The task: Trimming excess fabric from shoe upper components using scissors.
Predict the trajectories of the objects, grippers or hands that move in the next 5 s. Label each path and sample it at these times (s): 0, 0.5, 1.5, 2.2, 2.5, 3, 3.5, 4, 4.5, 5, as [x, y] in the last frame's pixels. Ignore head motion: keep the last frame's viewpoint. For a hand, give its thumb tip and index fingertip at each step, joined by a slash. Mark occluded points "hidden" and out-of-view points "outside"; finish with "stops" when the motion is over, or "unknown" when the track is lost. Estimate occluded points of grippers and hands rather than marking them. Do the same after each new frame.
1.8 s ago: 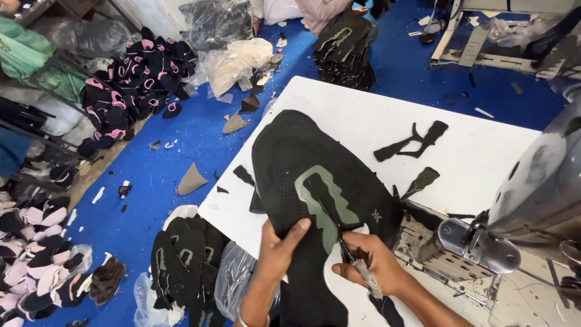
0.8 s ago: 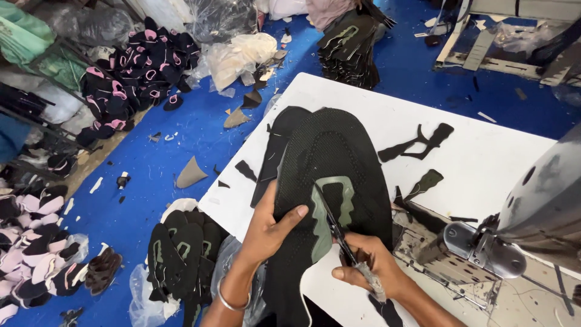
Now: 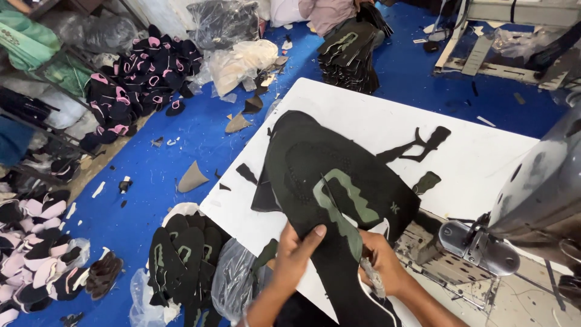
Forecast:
black shoe upper with green trim: [334, 200] [328, 213] [324, 222] [327, 220] [326, 224] [338, 236] [330, 238] [337, 234] [318, 182] [325, 231]
scissors with cloth-wrapped handle: [365, 265] [350, 250] [345, 251] [336, 232] [334, 226] [350, 244] [357, 281] [364, 272] [368, 270] [350, 245]
left hand: [320, 228]/[317, 212] [314, 211]/[307, 182] [306, 220]/[293, 189] [321, 242]/[320, 258] [293, 224]/[293, 215] [311, 236]/[310, 223] [256, 206]/[255, 178] [296, 220]/[286, 194] [294, 234]/[295, 219] [295, 219]/[285, 197]
right hand: [354, 266]/[342, 251] [345, 276]/[340, 234] [338, 288]/[322, 245] [360, 279]/[354, 260] [365, 271]/[357, 249] [341, 294]/[351, 291] [340, 285]/[345, 278] [342, 288]/[346, 276] [348, 277]/[340, 247] [354, 295]/[343, 264]

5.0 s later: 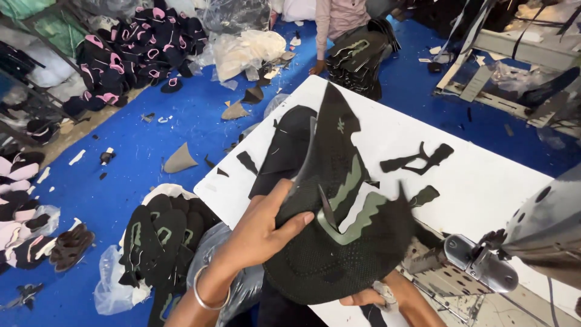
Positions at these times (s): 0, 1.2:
black shoe upper with green trim: [340, 232] [332, 215]
left hand: [311, 215]/[303, 192] [312, 221]/[313, 213]
right hand: [349, 300]/[339, 268] [364, 286]/[358, 268]

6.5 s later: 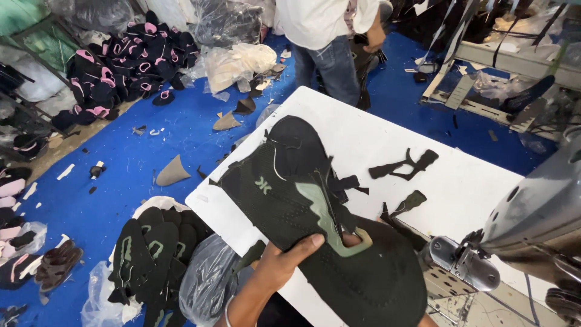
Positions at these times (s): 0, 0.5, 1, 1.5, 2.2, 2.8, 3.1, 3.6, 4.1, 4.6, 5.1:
black shoe upper with green trim: [331, 238] [333, 249] [313, 252] [215, 201] [281, 237] [279, 234] [281, 238] [287, 251] [291, 251] [305, 250] [323, 261]
scissors with cloth-wrapped handle: hidden [343, 237] [323, 236] [331, 304] [331, 249] [328, 248] [330, 246] [330, 249] [331, 246] [330, 238] [338, 232]
left hand: [318, 240]/[319, 234] [321, 256]/[323, 247] [286, 246]/[288, 236] [198, 200]/[199, 188] [274, 236]/[276, 220] [268, 229]/[265, 228] [276, 239]/[278, 231] [282, 245]/[283, 240] [284, 244]/[287, 234] [299, 246]/[299, 236] [329, 306]/[313, 248]

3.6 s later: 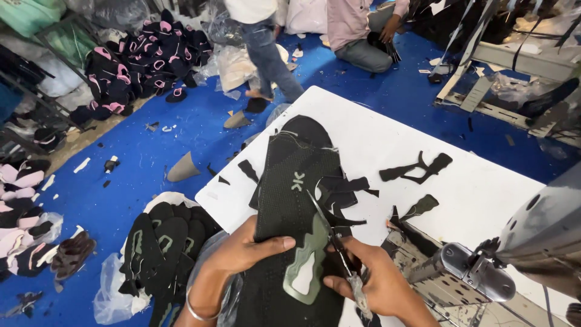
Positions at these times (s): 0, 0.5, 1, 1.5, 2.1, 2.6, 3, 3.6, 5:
black shoe upper with green trim: [295, 250] [298, 249] [313, 249] [331, 260] [147, 214] [155, 248] stops
black shoe upper with green trim: [307, 136] [307, 136] [307, 136] [307, 136] [307, 136] [307, 136] [307, 136] [306, 146] [261, 186]
scissors with cloth-wrapped handle: [339, 249] [339, 246] [339, 238] [347, 232] [338, 232] [330, 244] [328, 238] [330, 241] [349, 225]
left hand: [290, 242]/[291, 238] [291, 242]/[295, 232] [307, 245]/[307, 235] [335, 306]/[321, 247] [64, 233]/[52, 213] [254, 294]/[249, 291] [194, 209]/[197, 207] [280, 140]/[272, 139] [251, 211]/[247, 200]
right hand: [330, 280]/[332, 255] [333, 269]/[338, 247] [358, 266]/[347, 233] [359, 264]/[352, 234] [344, 259]/[347, 229] [327, 273]/[338, 239] [327, 267]/[337, 234] [329, 265]/[339, 234] [341, 244]/[351, 233]

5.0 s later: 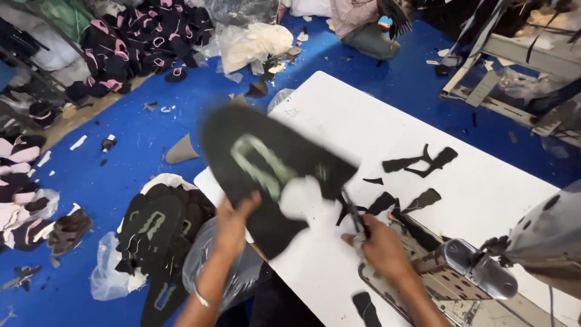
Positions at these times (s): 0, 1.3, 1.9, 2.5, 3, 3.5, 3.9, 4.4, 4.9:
black shoe upper with green trim: [268, 173] [311, 187] [303, 183] [309, 188] [302, 181] [290, 174] [307, 202] [310, 197] [315, 193]
scissors with cloth-wrapped handle: [356, 218] [372, 288] [365, 295] [361, 290] [364, 284] [358, 283] [350, 239] [345, 236] [334, 247]
left hand: [257, 197]/[252, 186] [313, 226]/[314, 206] [312, 228]/[307, 203] [307, 229]/[308, 210] [306, 215]/[304, 196] [297, 206]/[290, 185] [315, 236]/[315, 224] [312, 231]/[315, 222] [303, 212]/[305, 198]
right hand: [346, 236]/[356, 226] [344, 291]/[343, 261] [342, 285]/[344, 251] [342, 284]/[344, 248] [335, 287]/[334, 267] [338, 288]/[331, 270] [363, 281]/[343, 241] [340, 263]/[329, 241] [322, 285]/[323, 268]

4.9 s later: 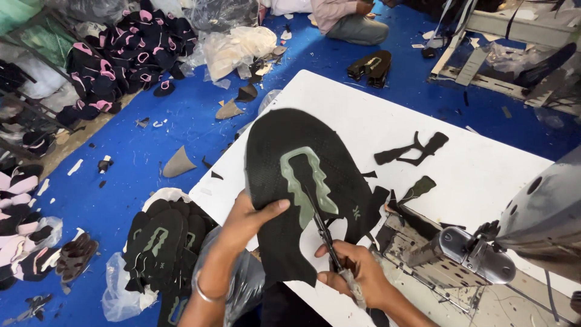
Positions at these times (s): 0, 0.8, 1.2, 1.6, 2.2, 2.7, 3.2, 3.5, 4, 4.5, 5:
black shoe upper with green trim: [304, 186] [306, 191] [309, 199] [314, 207] [315, 202] [320, 204] [321, 203] [321, 203] [326, 199] [330, 203] [331, 203]
scissors with cloth-wrapped handle: [327, 240] [328, 246] [329, 243] [330, 246] [335, 248] [341, 247] [340, 248] [341, 258] [355, 256] [341, 245] [344, 247]
left hand: [291, 209]/[292, 195] [288, 208]/[287, 192] [295, 215]/[295, 201] [296, 222]/[297, 208] [299, 221]/[297, 204] [314, 225]/[314, 217] [306, 223]/[307, 212] [302, 208]/[299, 188] [315, 213]/[319, 204] [315, 207]/[316, 196] [309, 203]/[316, 202]
right hand: [318, 280]/[319, 262] [323, 284]/[320, 265] [324, 282]/[320, 261] [325, 283]/[320, 258] [328, 281]/[325, 259] [330, 273]/[339, 265] [329, 275]/[339, 269] [326, 277]/[333, 265] [334, 274]/[325, 242] [327, 260]/[334, 247] [330, 265]/[335, 249]

